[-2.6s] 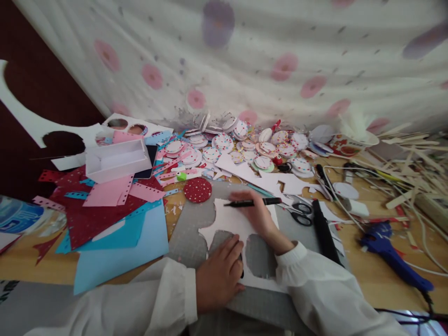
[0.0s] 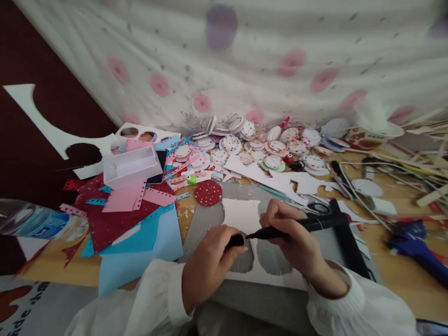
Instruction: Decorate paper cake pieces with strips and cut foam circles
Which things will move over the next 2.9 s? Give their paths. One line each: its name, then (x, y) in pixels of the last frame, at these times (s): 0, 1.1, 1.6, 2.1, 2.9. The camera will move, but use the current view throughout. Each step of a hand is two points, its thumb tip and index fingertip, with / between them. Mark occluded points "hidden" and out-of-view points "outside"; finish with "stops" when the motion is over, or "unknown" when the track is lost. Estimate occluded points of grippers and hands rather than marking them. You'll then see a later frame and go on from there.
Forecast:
black marker pen with red end: (298, 227) (277, 243) hidden hidden (250, 194)
black marker cap: (236, 241) hidden hidden (228, 280) hidden
left hand: (242, 243)/(242, 240) (262, 273)/(254, 239) outside/(231, 333) (241, 295)/(228, 293) (321, 326)/(318, 314)
right hand: (271, 219)/(275, 228) (261, 250)/(260, 247) outside unknown

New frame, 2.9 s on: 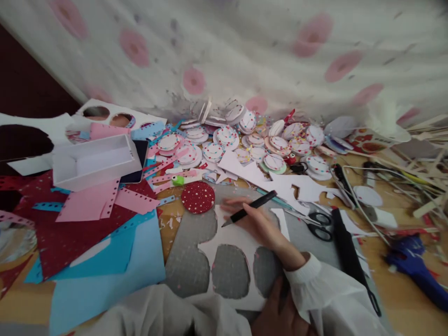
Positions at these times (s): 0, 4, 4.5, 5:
black marker pen with red end: (250, 208) (275, 219) (279, 213) (281, 209)
right hand: (247, 203)/(236, 204) (252, 226)/(264, 227) (257, 218)/(268, 220) (257, 213)/(268, 216)

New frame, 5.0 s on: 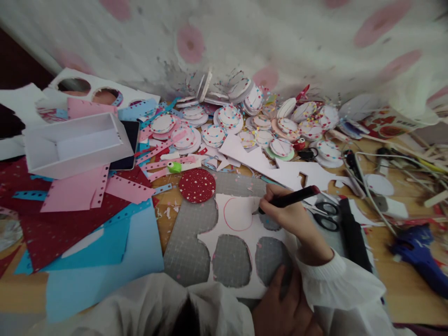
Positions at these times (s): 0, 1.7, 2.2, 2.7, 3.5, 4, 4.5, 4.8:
black marker pen with red end: (288, 199) (278, 203) (269, 205) hidden hidden hidden hidden hidden
black marker cap: hidden hidden hidden hidden (250, 272) outside outside (266, 299)
right hand: (261, 202)/(273, 206) (252, 189)/(263, 200) (246, 192)/(256, 202) (281, 178)/(282, 178) (353, 247)/(332, 265) outside outside (296, 305)/(285, 300)

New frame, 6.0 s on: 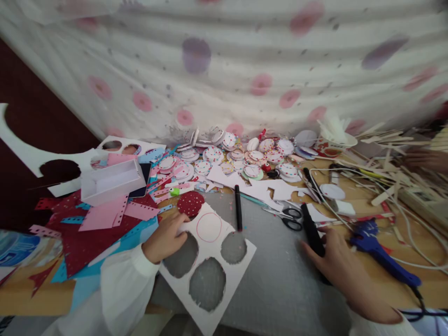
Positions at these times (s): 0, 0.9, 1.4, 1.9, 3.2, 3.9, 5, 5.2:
white foam board with circular holes: (209, 251) (207, 259) (205, 261) (209, 264) (218, 256) stops
large black utility knife: (314, 241) (326, 245) (237, 236) (288, 211) (286, 216) (285, 221) (278, 225) (277, 223)
left hand: (181, 232)/(189, 225) (199, 232)/(195, 226) (205, 246)/(196, 224) (220, 247)/(221, 217) (237, 253)/(236, 211) stops
right hand: (303, 239)/(315, 232) (329, 230)/(318, 218) (239, 243)/(239, 219) (284, 213)/(272, 211) (260, 211)/(255, 208) (255, 214)/(250, 216) (249, 221)/(245, 221) (249, 219)/(245, 220)

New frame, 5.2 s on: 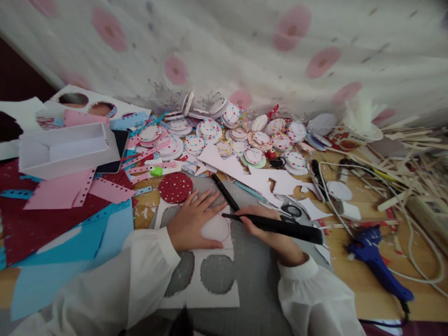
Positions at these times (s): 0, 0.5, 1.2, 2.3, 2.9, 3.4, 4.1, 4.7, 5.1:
large black utility knife: (276, 227) (277, 231) (280, 237) (289, 240) (285, 240) (283, 240) (276, 252) (283, 257) (282, 255)
right hand: (242, 217)/(236, 217) (243, 221)/(237, 218) (244, 223)/(238, 222) (250, 221)/(244, 220) (247, 222)/(241, 220) (245, 223)/(239, 221) (237, 228)/(233, 226) (240, 229)/(239, 231) (239, 228)/(239, 232)

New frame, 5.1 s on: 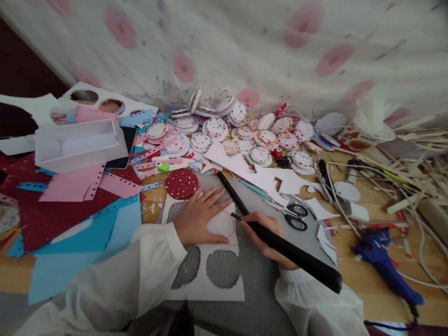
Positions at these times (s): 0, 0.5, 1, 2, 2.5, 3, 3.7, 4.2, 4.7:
large black utility knife: (288, 251) (292, 257) (287, 256) (284, 262) (298, 273) (292, 269) (287, 267) (296, 273) (290, 273)
right hand: (245, 224)/(244, 228) (245, 224)/(248, 230) (243, 226)/(244, 230) (240, 226)/(242, 233) (249, 225)/(251, 232) (245, 223)/(247, 231) (242, 225)/(244, 233) (250, 227)/(251, 234) (243, 228)/(245, 235)

